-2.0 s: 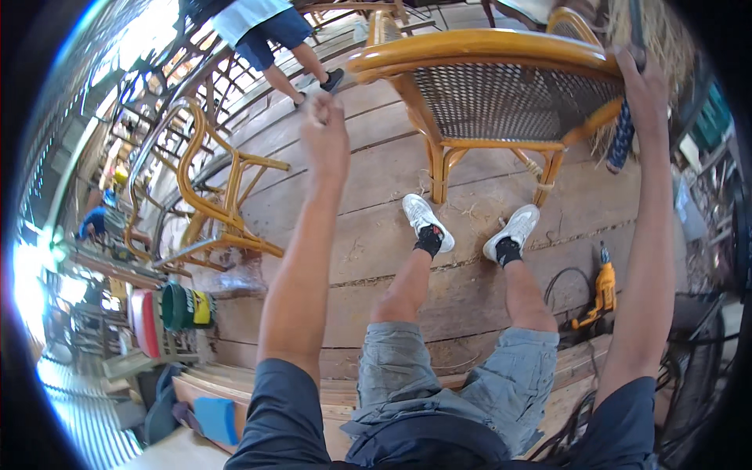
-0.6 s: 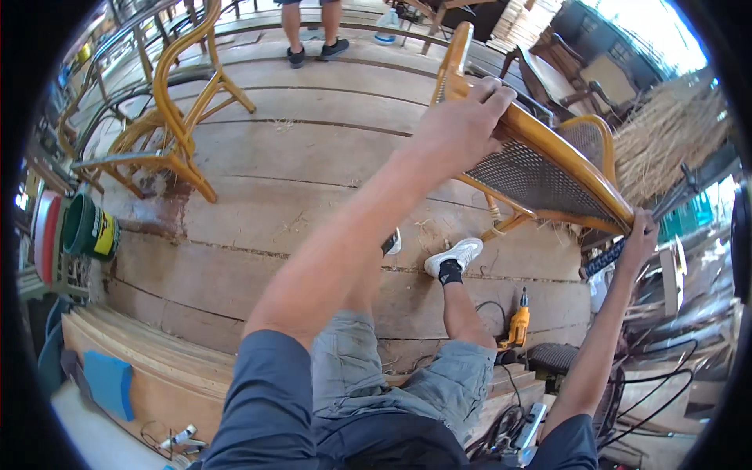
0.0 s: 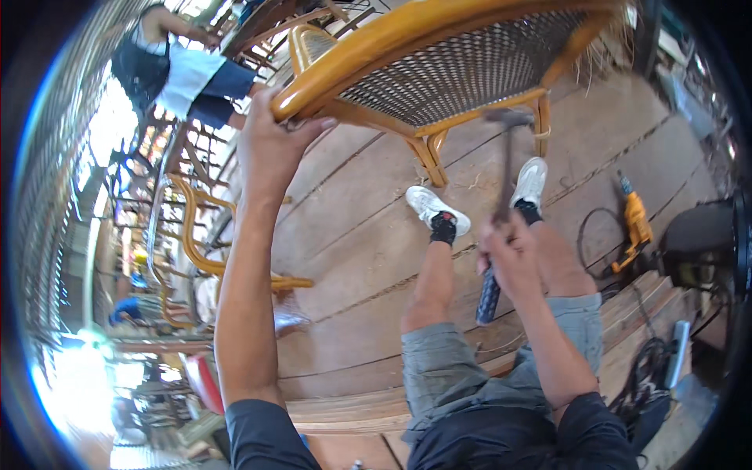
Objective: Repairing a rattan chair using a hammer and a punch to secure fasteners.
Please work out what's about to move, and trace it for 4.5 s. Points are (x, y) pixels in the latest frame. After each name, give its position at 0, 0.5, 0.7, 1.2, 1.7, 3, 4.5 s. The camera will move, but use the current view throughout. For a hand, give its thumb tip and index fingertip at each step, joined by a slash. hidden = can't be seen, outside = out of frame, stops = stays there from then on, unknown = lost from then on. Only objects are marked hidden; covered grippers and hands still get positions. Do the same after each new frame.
rattan chair with dark woven back: (458, 73) (444, 77) (443, 79) (442, 86) stops
hammer with dark patterned grip: (502, 211) (394, 204) (389, 200) (385, 204) (389, 217) (381, 217) (396, 216)
small dark metal punch: (291, 122) (267, 145) (270, 146) (267, 162) (271, 170) (271, 163) (274, 159)
left hand: (331, 123)/(287, 92) (310, 137)/(270, 110) (313, 138)/(271, 105) (309, 153)/(264, 119) (312, 158)/(263, 124) (312, 154)/(267, 123) (319, 147)/(270, 118)
right hand: (487, 222)/(489, 219) (389, 206)/(388, 226) (381, 211)/(381, 226) (378, 212)/(385, 228) (379, 224)/(385, 239) (376, 227)/(390, 239) (386, 219)/(393, 231)

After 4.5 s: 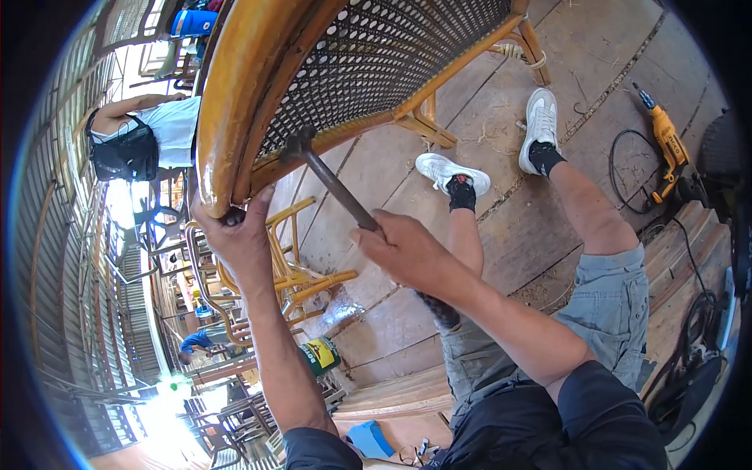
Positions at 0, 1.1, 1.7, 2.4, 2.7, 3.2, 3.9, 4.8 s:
rattan chair with dark woven back: (376, 65) (384, 62) (409, 82) (405, 61) (410, 58) (351, 52) (352, 50) (355, 55)
hammer with dark patterned grip: (370, 226) (369, 234) (411, 249) (434, 265) (443, 260) (487, 235) (510, 258) (522, 264)
small dark metal punch: (234, 216) (240, 226) hidden hidden hidden (201, 175) (197, 159) hidden
left hand: (269, 186)/(216, 180) (272, 195)/(218, 187) (286, 237)/(235, 227) (283, 249)/(235, 241) (284, 244)/(253, 235) (218, 140)/(184, 150) (212, 120)/(182, 140) (213, 140)/(184, 149)
right hand: (357, 234)/(373, 241) (356, 245)/(379, 255) (405, 266)/(419, 274) (425, 271)/(434, 278) (434, 266)/(441, 274) (476, 231)/(481, 245) (501, 248)/(504, 257) (514, 250)/(516, 259)

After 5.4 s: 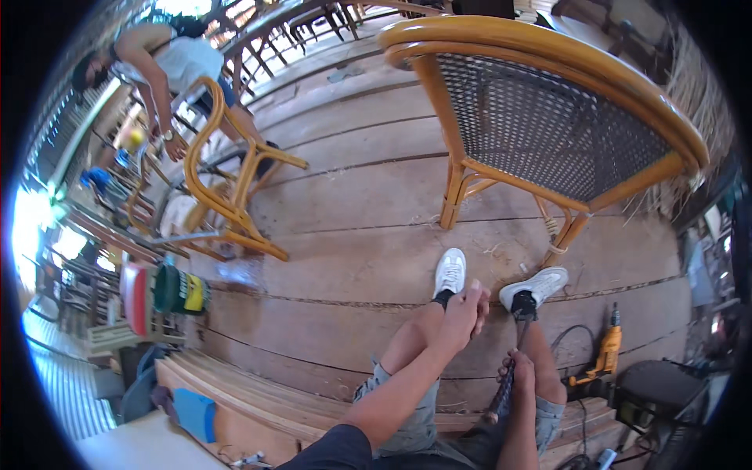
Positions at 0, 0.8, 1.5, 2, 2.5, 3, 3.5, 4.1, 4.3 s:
hammer with dark patterned grip: (512, 364) (557, 410) (547, 406) stops
small dark metal punch: hidden (505, 281) (439, 193) hidden hidden hidden hidden hidden hidden
left hand: (475, 281)/(487, 292) (513, 277)/(512, 276) (452, 185)/(443, 164) (416, 118)/(422, 67) (414, 129)/(425, 80) (422, 150)/(441, 120) (435, 174)/(447, 147) (460, 305)/(453, 300) (477, 295)/(472, 290)
right hand: (514, 349)/(511, 355) (549, 406)/(552, 411) (540, 403)/(544, 408) (539, 401)/(540, 409) (537, 401)/(538, 409) (538, 401)/(537, 408) (540, 403)/(539, 409) (539, 399)/(537, 405) (540, 397)/(537, 402)

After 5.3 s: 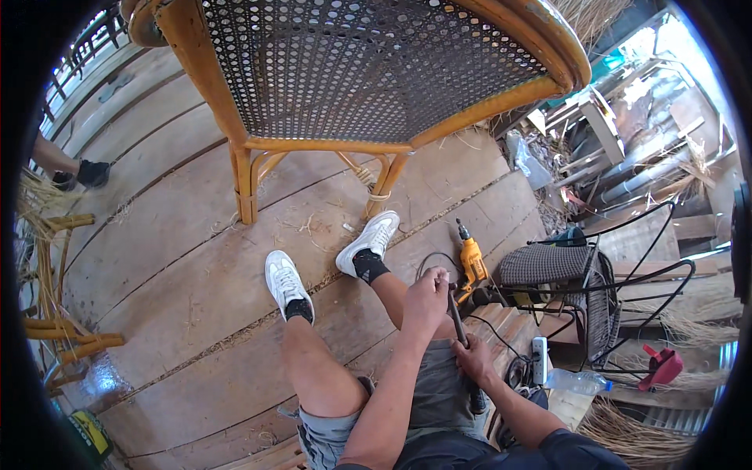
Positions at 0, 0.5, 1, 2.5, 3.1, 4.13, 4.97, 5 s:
rattan chair with dark woven back: (347, 82) (347, 82) (347, 82) (360, 76) (327, 73) (355, 88) (346, 17) (347, 16)
hammer with dark patterned grip: (464, 343) (457, 343) (446, 343) (451, 344) (467, 340) (594, 26) outside outside
small dark metal punch: hidden hidden hidden outside (119, 22) hidden hidden hidden
left hand: (445, 274)/(439, 271) (428, 274)/(423, 271) (411, 321)/(404, 317) outside unknown
right hand: (453, 341)/(457, 350) (447, 342)/(451, 352) (437, 341)/(439, 352) (442, 340)/(445, 350) (459, 338)/(461, 345) outside unknown

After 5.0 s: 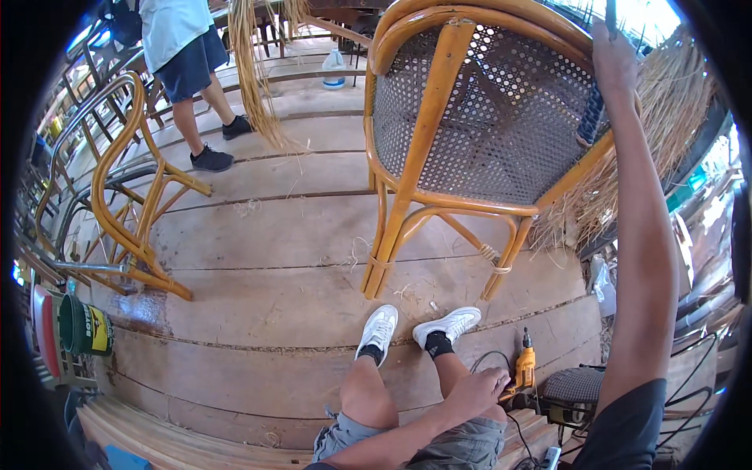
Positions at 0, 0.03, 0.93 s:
rattan chair with dark woven back: (482, 129) (483, 130) (461, 142)
hammer with dark patterned grip: (604, 65) (604, 67) (576, 142)
left hand: (505, 382)/(501, 378) (505, 382)/(501, 378) (496, 392)/(491, 389)
right hand: (595, 18)/(601, 34) (596, 19)/(602, 34) (608, 33)/(596, 38)

